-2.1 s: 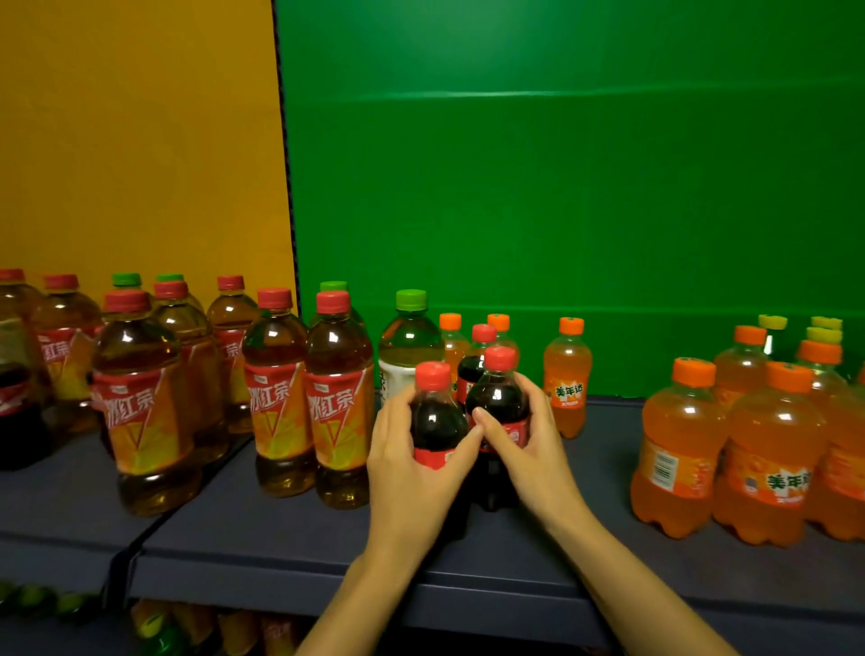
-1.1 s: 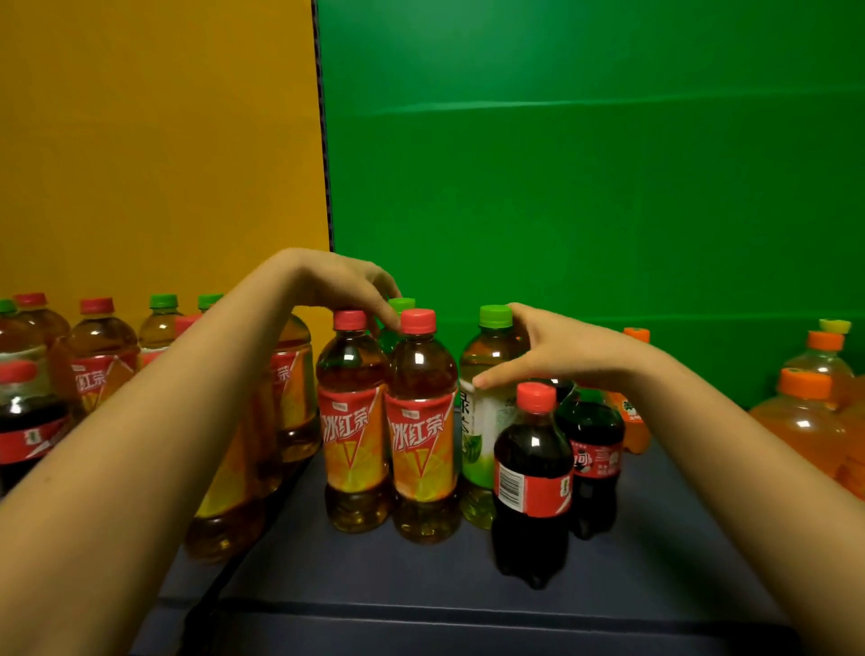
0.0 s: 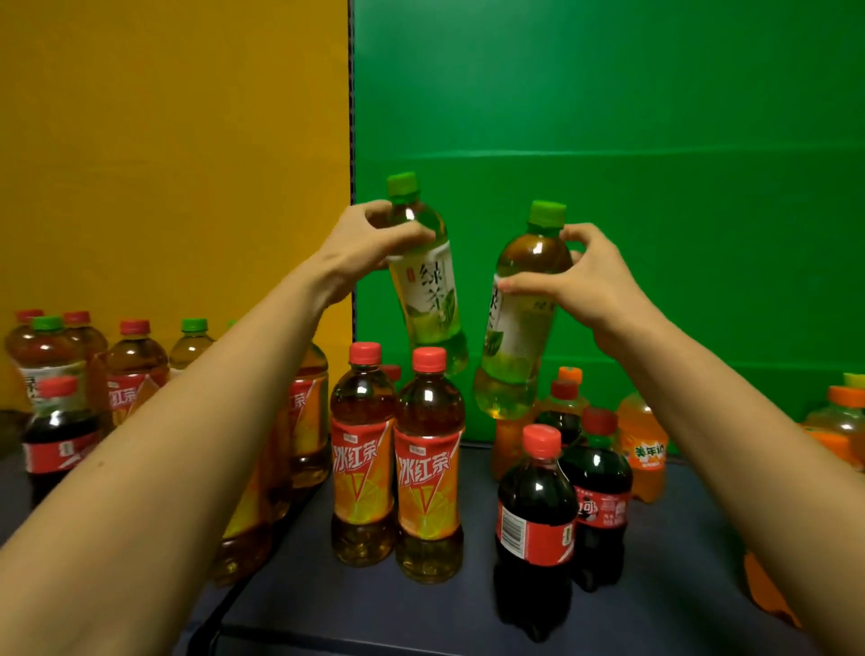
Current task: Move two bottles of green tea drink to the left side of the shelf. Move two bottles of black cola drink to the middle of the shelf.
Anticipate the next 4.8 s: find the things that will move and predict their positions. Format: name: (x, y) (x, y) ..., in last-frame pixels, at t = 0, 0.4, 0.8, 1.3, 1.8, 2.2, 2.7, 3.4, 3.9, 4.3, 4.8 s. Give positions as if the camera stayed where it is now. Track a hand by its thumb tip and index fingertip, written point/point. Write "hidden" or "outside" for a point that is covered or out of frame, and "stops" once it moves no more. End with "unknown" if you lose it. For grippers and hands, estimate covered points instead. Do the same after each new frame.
green tea bottle: (424, 275) (335, 160) (21, 195) outside outside outside outside outside stops
green tea bottle: (524, 311) (512, 146) (337, 167) (30, 314) outside outside outside outside stops
left hand: (435, 233)/(428, 218) (321, 64)/(298, 70) outside outside outside outside outside outside outside outside outside
right hand: (489, 287)/(542, 233) (475, 128)/(547, 71) (289, 67)/(365, 57) outside/(44, 206) outside outside outside outside outside outside outside

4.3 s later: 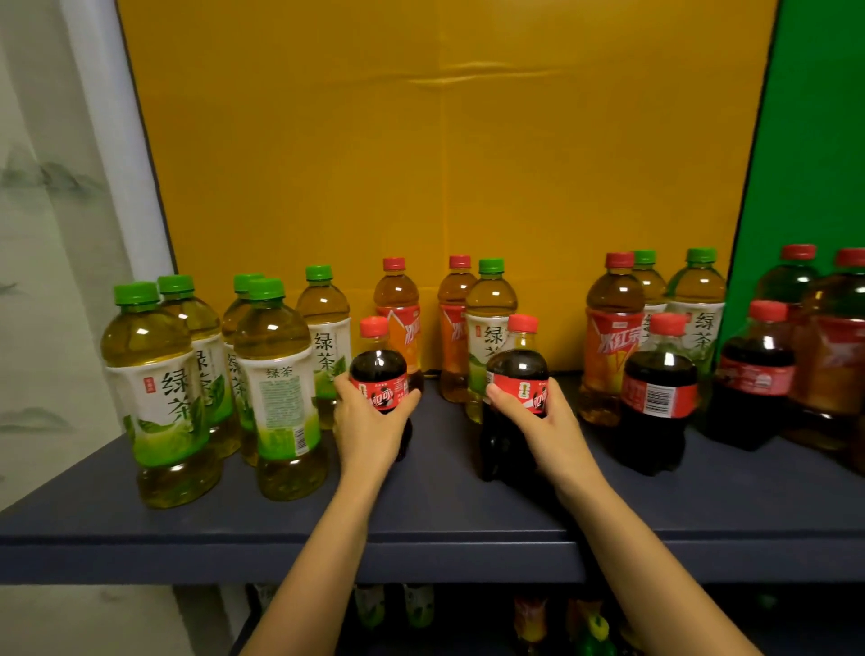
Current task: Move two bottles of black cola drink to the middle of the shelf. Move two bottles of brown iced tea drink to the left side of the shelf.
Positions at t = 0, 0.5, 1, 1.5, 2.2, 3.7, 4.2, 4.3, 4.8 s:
small cola bottle with red cap: (378, 390) (636, 381) outside outside outside outside stops
small cola bottle with red cap: (515, 396) (800, 431) outside outside outside outside stops
left hand: (416, 391)/(359, 370) (729, 408)/(653, 335) outside outside outside outside outside outside outside
right hand: (485, 390)/(501, 368) (767, 436)/(766, 395) outside outside outside outside outside outside outside

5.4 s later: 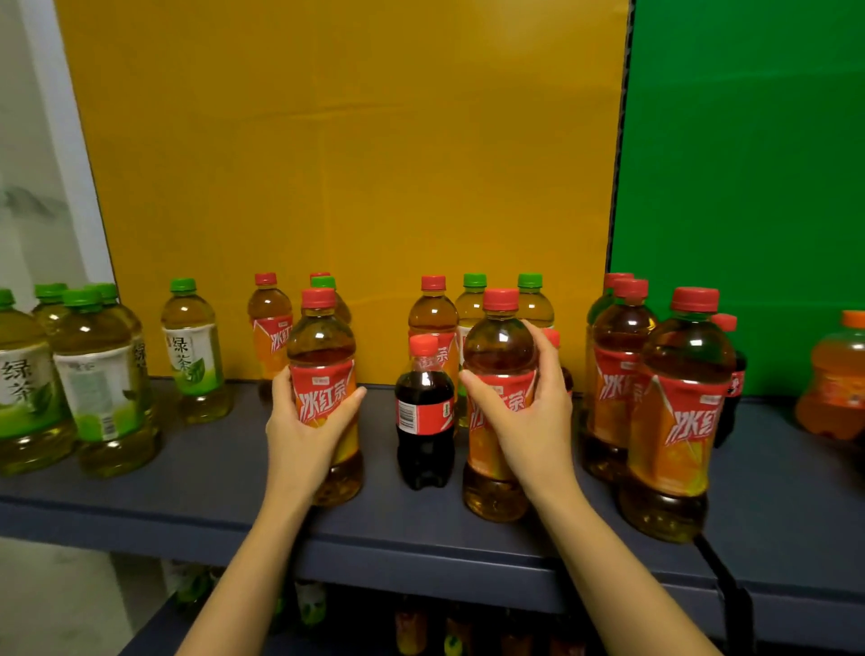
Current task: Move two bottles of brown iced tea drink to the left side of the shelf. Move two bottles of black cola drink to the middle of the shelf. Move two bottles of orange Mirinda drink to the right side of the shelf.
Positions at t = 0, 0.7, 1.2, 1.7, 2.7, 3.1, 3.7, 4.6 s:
small cola bottle with red cap: (424, 411) (424, 411) (407, 422) (449, 451) (789, 449) (780, 437) (786, 440) (796, 444)
small cola bottle with red cap: (557, 379) (546, 399) (562, 413) (619, 467) outside outside outside outside
orange Mirinda bottle: (838, 376) (838, 376) (838, 376) (838, 376) (838, 376) (838, 376) (838, 376) (858, 360)
left hand: (362, 390)/(318, 355) (438, 412)/(383, 349) (447, 433)/(417, 400) (525, 485)/(477, 417) outside/(804, 422) outside/(771, 411) outside outside/(845, 320)
right hand: (457, 373)/(515, 317) (514, 398)/(560, 352) (521, 415)/(572, 384) (578, 488)/(613, 409) outside (855, 454)/outside outside outside

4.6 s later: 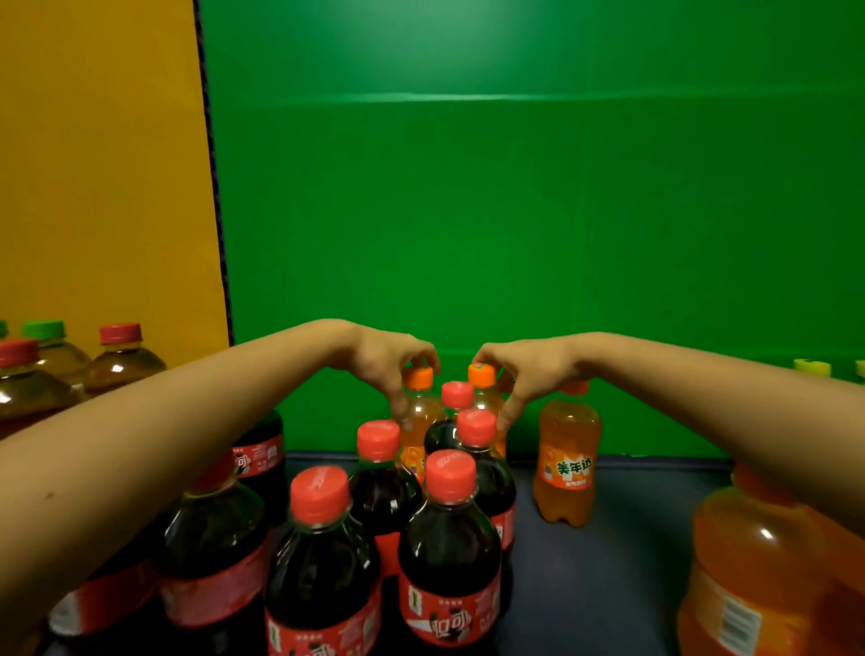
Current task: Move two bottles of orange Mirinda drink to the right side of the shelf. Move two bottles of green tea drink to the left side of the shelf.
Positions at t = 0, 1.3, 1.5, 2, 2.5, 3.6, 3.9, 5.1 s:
orange Mirinda bottle: (420, 426) (595, 164) (776, 309) outside outside outside hidden hidden
orange Mirinda bottle: (485, 413) (838, 175) outside outside outside outside hidden hidden
left hand: (409, 428)/(435, 376) (632, 84)/(582, 79) (808, 192)/(747, 171) outside/(845, 525) outside/(763, 499) outside unknown
right hand: (497, 427)/(474, 372) (803, 98)/(821, 94) outside outside outside outside/(609, 574) outside outside

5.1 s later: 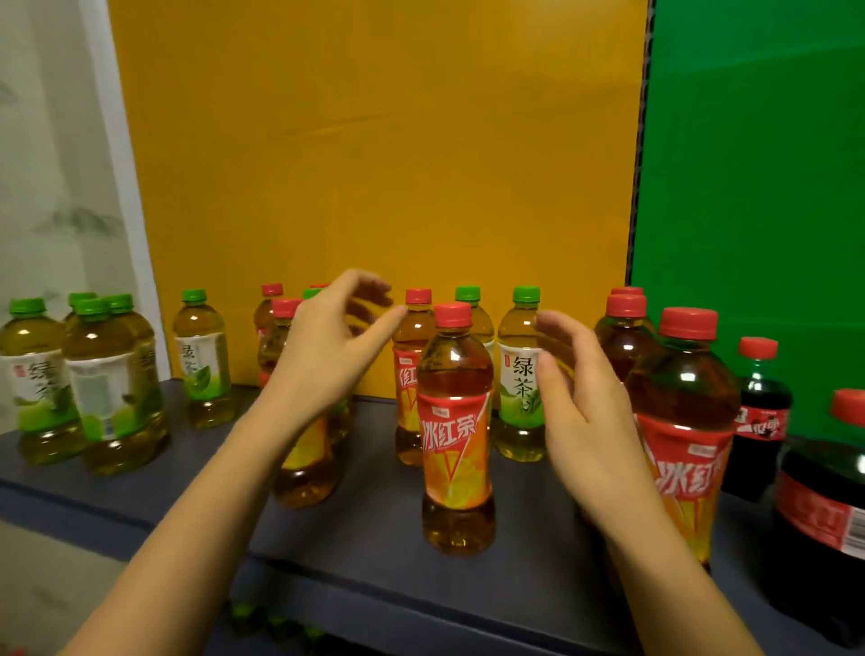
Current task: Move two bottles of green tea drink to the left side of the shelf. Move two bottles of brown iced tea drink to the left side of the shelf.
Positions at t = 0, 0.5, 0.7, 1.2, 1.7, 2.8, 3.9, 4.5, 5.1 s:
green tea bottle: (473, 325) (473, 325) (464, 352) (465, 308) (328, 94) (159, 391) (177, 387) stops
green tea bottle: (522, 375) (522, 375) (521, 352) (524, 314) (422, 99) (208, 364) (227, 385) stops
iced tea bottle with red label: (269, 325) (269, 325) (269, 325) (269, 325) (269, 325) (269, 325) (269, 325) (270, 337) (277, 206)
iced tea bottle with red label: hidden (317, 296) (317, 296) (317, 296) (317, 296) (317, 296) (317, 296) (312, 329) (323, 200)
left hand: (409, 307)/(396, 285) (474, 317)/(470, 284) (469, 335)/(479, 308) (481, 285)/(471, 245) (337, 24)/(307, 6) (153, 341)/(154, 310) (257, 279)/(268, 230) (266, 327)/(284, 307) (275, 176)/(261, 144)
right hand: (538, 344)/(530, 301) (505, 308)/(548, 274) (486, 341)/(550, 306) (488, 301)/(552, 267) (383, 94)/(462, 16) (160, 339)/(232, 297) (292, 262)/(322, 244) (304, 322)/(325, 313) (302, 161)/(328, 151)

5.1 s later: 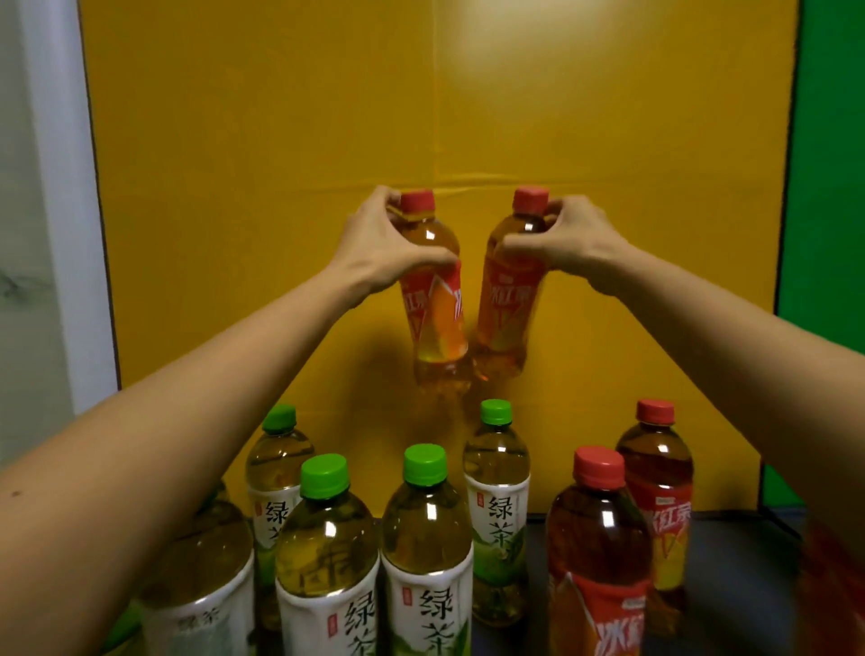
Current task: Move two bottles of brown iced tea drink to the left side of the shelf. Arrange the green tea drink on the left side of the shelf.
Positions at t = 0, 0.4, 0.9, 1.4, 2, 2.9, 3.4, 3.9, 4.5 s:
green tea bottle: (427, 575) (427, 575) (427, 575) (427, 575) (427, 575) (429, 588) (432, 534) (431, 521) (421, 543)
iced tea bottle with red label: (431, 291) (579, 227) (816, 452) outside (727, 591) (714, 584) stops
iced tea bottle with red label: (512, 287) (716, 234) outside outside (833, 612) (830, 599) stops
green tea bottle: (496, 511) (496, 511) (496, 511) (496, 511) (496, 511) (499, 511) (499, 503) (502, 503) (490, 549)
left hand: (460, 256)/(417, 210) (644, 150)/(567, 75) outside/(818, 230) outside/(763, 465) (820, 571)/(685, 452) outside/(371, 578) (456, 586)/(386, 523) (459, 580)/(384, 520) outside/(110, 637)
right hand: (492, 238)/(509, 226) (681, 96)/(685, 95) outside outside outside/(856, 479) (482, 569)/(526, 488) (462, 551)/(513, 509) (467, 554)/(513, 511) outside/(322, 582)

